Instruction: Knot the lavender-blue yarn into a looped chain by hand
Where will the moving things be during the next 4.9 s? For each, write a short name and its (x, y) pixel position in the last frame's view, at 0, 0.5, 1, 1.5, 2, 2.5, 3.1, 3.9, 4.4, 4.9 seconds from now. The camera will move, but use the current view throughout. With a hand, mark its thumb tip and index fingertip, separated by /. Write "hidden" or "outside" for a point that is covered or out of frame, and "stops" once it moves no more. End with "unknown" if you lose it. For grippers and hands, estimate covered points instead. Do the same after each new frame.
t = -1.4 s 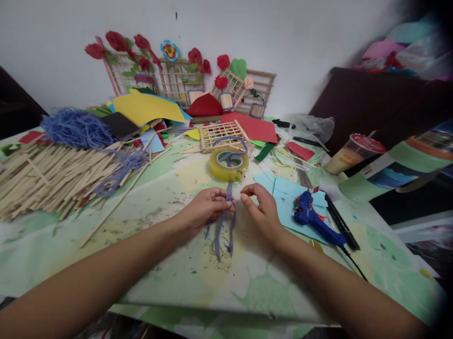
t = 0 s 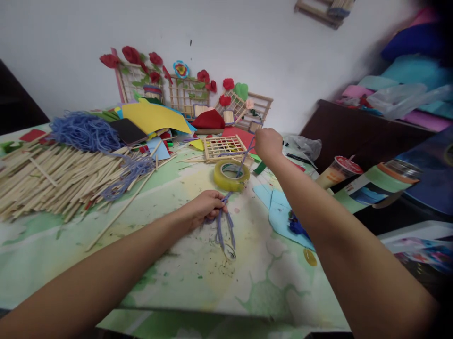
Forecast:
left hand: (225, 207)/(227, 205) (229, 205)/(228, 204) (230, 206)/(228, 206) (226, 205)/(226, 208) (241, 228)/(234, 232) (242, 275)/(241, 280) (234, 203)/(234, 202) (233, 200)/(229, 204) stops
right hand: (260, 139)/(258, 139) (229, 202)/(231, 197) (228, 202)/(228, 209) (230, 204)/(233, 211) (230, 206)/(236, 211) (231, 206)/(238, 209) (231, 204)/(236, 209) (230, 208)/(234, 211) (232, 211)/(234, 213) (239, 207)/(237, 212)

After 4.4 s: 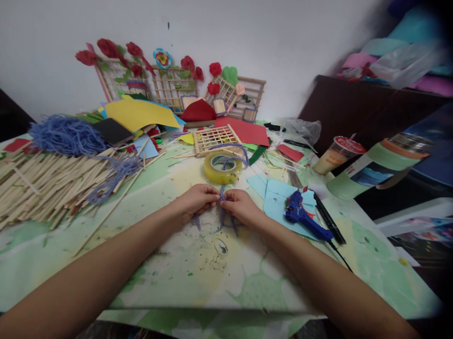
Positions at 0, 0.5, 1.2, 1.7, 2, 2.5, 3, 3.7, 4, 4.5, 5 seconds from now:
left hand: (222, 198)/(221, 198) (223, 197)/(219, 201) (222, 198)/(220, 200) (223, 200)/(221, 202) (224, 199)/(222, 203) (223, 198)/(223, 195) (221, 199)/(221, 196) (218, 207)/(224, 209) (220, 218)/(224, 216) (206, 187)/(209, 186) (224, 197)/(217, 207)
right hand: (222, 205)/(225, 207) (231, 199)/(229, 205) (231, 198)/(228, 201) (228, 191)/(228, 202) (219, 225)/(216, 226) (225, 195)/(227, 193) (224, 202)/(222, 204) (223, 197)/(225, 208) (222, 201)/(230, 207) (222, 206)/(229, 208) (220, 208)/(219, 212)

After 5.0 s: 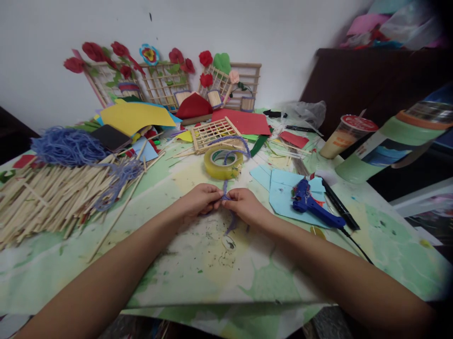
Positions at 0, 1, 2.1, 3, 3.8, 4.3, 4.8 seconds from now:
left hand: (227, 193)/(220, 203) (227, 198)/(227, 196) (226, 204)/(230, 200) (238, 222)/(235, 228) (228, 198)/(223, 204) (229, 197)/(226, 202) (229, 196)/(225, 198)
right hand: (224, 204)/(223, 208) (230, 190)/(229, 192) (229, 200)/(232, 208) (229, 200)/(235, 207) (227, 201)/(231, 206) (228, 196)/(233, 207) (219, 220)/(223, 223)

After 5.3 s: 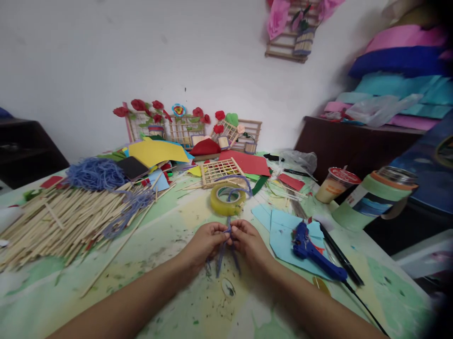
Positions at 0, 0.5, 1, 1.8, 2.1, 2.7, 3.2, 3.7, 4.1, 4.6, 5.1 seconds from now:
left hand: (233, 233)/(230, 234) (232, 237)/(230, 237) (226, 237)/(227, 243) (234, 266)/(238, 268) (218, 213)/(219, 214) (232, 234)/(226, 239) (232, 237)/(229, 238) (234, 240)/(232, 236) stops
right hand: (231, 226)/(232, 226) (229, 236)/(230, 245) (234, 238)/(238, 246) (227, 236)/(232, 244) (230, 233)/(237, 239) (228, 236)/(233, 244) (230, 238)/(235, 249) (226, 262)/(226, 261) (234, 230)/(233, 239) (231, 238)/(231, 242) (240, 235)/(242, 239)

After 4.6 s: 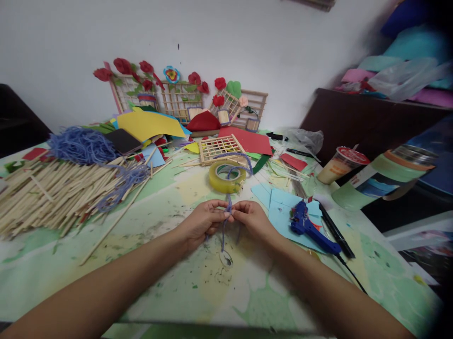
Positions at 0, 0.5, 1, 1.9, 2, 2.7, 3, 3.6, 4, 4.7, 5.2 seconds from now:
left hand: (232, 215)/(231, 207) (231, 215)/(232, 210) (230, 213)/(231, 208) (226, 217)/(221, 225) (229, 220)/(223, 228) (239, 229)/(232, 229) (231, 209)/(229, 210) (230, 216)/(227, 216) (232, 214)/(228, 216) (232, 218)/(228, 213) (233, 218)/(232, 211)
right hand: (231, 214)/(230, 218) (239, 212)/(241, 215) (228, 210)/(230, 220) (231, 214)/(237, 224) (231, 214)/(236, 225) (230, 211)/(231, 219) (228, 213)/(234, 223) (230, 213)/(237, 224) (230, 221)/(234, 226) (223, 233)/(229, 232) (230, 219)/(231, 219)

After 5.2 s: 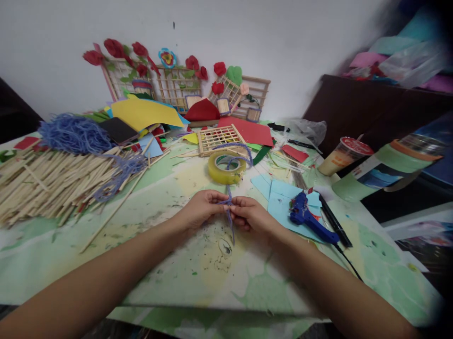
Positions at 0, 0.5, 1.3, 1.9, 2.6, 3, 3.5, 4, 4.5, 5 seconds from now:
left hand: (233, 208)/(232, 202) (230, 211)/(231, 204) (228, 217)/(226, 224) (235, 227)/(228, 232) (232, 206)/(230, 209) (230, 212)/(230, 210) (225, 210)/(228, 207) (220, 215)/(215, 222) (233, 205)/(230, 212) (234, 207)/(226, 214)
right hand: (229, 209)/(231, 209) (231, 207)/(238, 217) (233, 213)/(234, 220) (230, 207)/(235, 214) (232, 208)/(233, 214) (235, 207)/(236, 213) (234, 209)/(235, 215) (236, 209)/(237, 215) (234, 210)/(231, 217) (233, 209)/(237, 217)

